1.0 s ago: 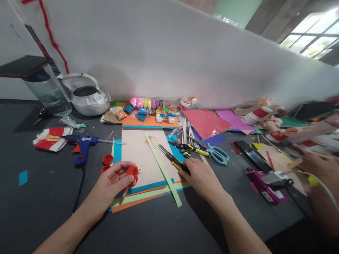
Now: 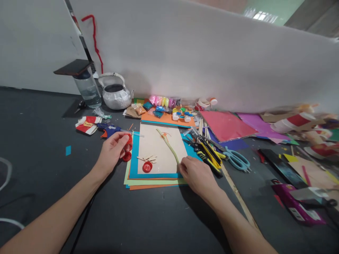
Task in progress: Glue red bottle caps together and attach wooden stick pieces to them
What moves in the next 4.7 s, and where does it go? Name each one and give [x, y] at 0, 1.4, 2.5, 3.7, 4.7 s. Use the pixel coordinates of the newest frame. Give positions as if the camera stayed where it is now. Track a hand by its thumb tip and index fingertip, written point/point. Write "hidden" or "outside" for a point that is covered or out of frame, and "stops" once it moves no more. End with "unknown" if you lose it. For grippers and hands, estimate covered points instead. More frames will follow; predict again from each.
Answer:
red bottle cap: [128, 140] [134, 144] [74, 163] [101, 113] [122, 134]
light green paper strip: [174, 153] [165, 155] [156, 151] stops
blue hot glue gun: [110, 130] [110, 130] [106, 130] [134, 117] [169, 128]
flattened red and white carton: [88, 125] [88, 125] [88, 125] [97, 116] [116, 118]
left hand: [130, 134]/[131, 136] [139, 148]/[136, 138] [76, 160]/[81, 155] [96, 109]/[96, 108] [127, 136]/[127, 135]
right hand: [183, 163]/[184, 170] [180, 155]/[176, 156] [104, 138]/[112, 136] [138, 130]/[144, 132] [169, 142]/[170, 135]

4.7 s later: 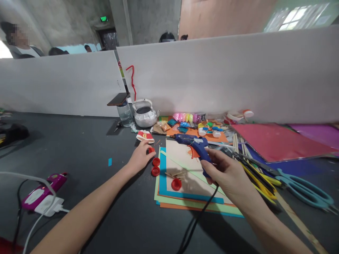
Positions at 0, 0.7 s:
red bottle cap: [150, 150] [147, 143]
left hand: [155, 152]/[154, 152] [153, 146]/[152, 143]

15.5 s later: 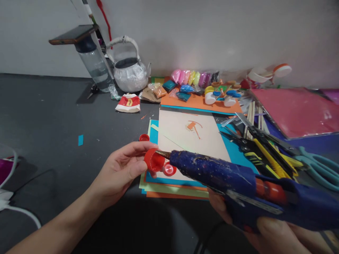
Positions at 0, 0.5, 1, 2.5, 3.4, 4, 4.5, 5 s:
red bottle cap: [154, 161] [143, 144] [107, 120] [162, 170] [170, 181] stops
red bottle cap: [169, 169] [169, 169] [169, 169] [177, 185] [184, 188] [182, 187] [182, 187] [184, 185]
blue hot glue gun: hidden [253, 172] [161, 106] [153, 112] stops
left hand: [152, 161]/[156, 148] [140, 143]/[142, 134] [102, 118]/[107, 114] [162, 172]/[163, 158] [166, 187]/[170, 168] [167, 185]/[170, 167] [167, 186]/[169, 167] [166, 191]/[167, 163]

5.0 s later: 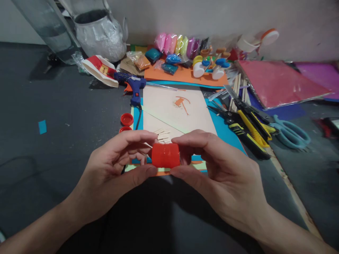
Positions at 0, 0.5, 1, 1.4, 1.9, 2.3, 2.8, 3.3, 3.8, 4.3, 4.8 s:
red bottle cap: [173, 155] [169, 153] [170, 153] [169, 153] [167, 154] [166, 154] [168, 154] stops
left hand: [154, 168]/[152, 137] [153, 156]/[157, 142] [157, 159]/[158, 144] [158, 160]/[157, 143] [158, 161]/[159, 147] [158, 157]/[155, 146] [157, 160]/[158, 146] [156, 155]/[157, 151] [158, 161]/[159, 146] [154, 153]/[154, 148] [159, 160]/[157, 148]
right hand: [168, 167]/[172, 147] [168, 163]/[169, 142] [167, 161]/[168, 143] [166, 162]/[168, 146] [163, 164]/[166, 148] [165, 164]/[166, 144] [167, 163]/[166, 146] [167, 164]/[163, 140] [167, 160]/[164, 146] [169, 162]/[165, 143] [168, 158]/[166, 148]

